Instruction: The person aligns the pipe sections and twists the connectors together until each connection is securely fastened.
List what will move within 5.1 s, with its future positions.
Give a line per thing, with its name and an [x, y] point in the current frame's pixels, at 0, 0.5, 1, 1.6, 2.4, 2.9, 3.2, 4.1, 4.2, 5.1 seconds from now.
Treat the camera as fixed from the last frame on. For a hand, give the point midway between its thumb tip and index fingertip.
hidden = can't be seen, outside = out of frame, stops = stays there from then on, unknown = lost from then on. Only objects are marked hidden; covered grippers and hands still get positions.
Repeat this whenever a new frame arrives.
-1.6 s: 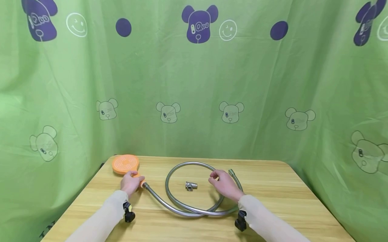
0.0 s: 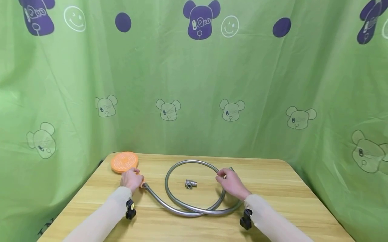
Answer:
left hand: [151, 174] [165, 167] [178, 170] [182, 173] [187, 175] [188, 176] [188, 176] [195, 179] [196, 180] [200, 183]
right hand: [226, 175] [230, 175] [237, 175] [244, 174] stops

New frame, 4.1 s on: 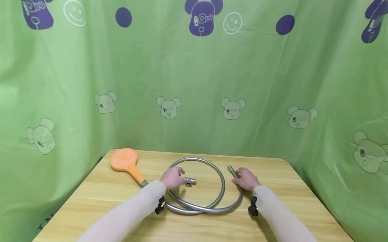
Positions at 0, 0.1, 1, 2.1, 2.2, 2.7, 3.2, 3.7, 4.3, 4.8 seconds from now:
left hand: [195, 177] [196, 178] [200, 181] [201, 181] [201, 182] [202, 183] [202, 182] [200, 181] stops
right hand: [242, 175] [242, 175] [243, 175] [244, 175] [243, 175] [244, 174] [245, 172] [245, 171] [244, 167] [243, 166]

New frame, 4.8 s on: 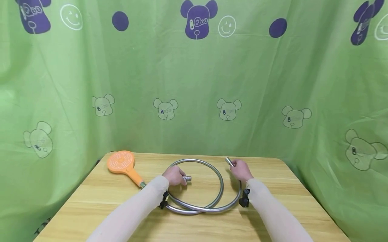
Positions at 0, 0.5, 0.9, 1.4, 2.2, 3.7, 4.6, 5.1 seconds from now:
small chrome valve connector: [186, 179] [187, 177] [187, 176] [186, 174] [187, 172] [190, 170] stops
left hand: [196, 180] [197, 179] [197, 178] [196, 176] [197, 174] [200, 170] stops
right hand: [240, 166] [239, 163] [236, 165] [229, 163] [220, 164] [210, 169] stops

